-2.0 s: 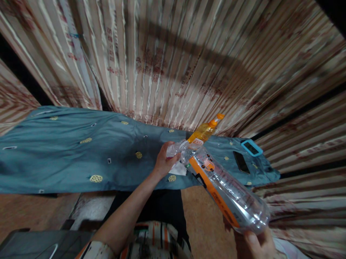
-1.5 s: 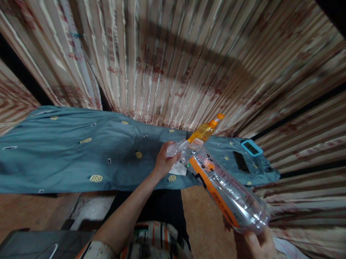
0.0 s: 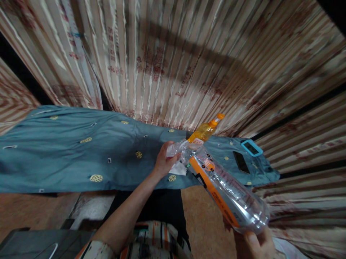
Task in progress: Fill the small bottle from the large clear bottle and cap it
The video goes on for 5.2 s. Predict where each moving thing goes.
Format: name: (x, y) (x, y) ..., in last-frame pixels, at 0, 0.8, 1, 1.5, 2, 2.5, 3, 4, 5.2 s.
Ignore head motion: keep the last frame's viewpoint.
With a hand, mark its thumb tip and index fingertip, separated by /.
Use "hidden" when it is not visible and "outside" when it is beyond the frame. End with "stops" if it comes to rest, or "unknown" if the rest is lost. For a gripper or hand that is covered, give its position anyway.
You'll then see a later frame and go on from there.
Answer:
right hand: (239, 218)/(243, 201) (239, 219)/(243, 203) (242, 220)/(244, 200) (246, 221)/(242, 201) unknown

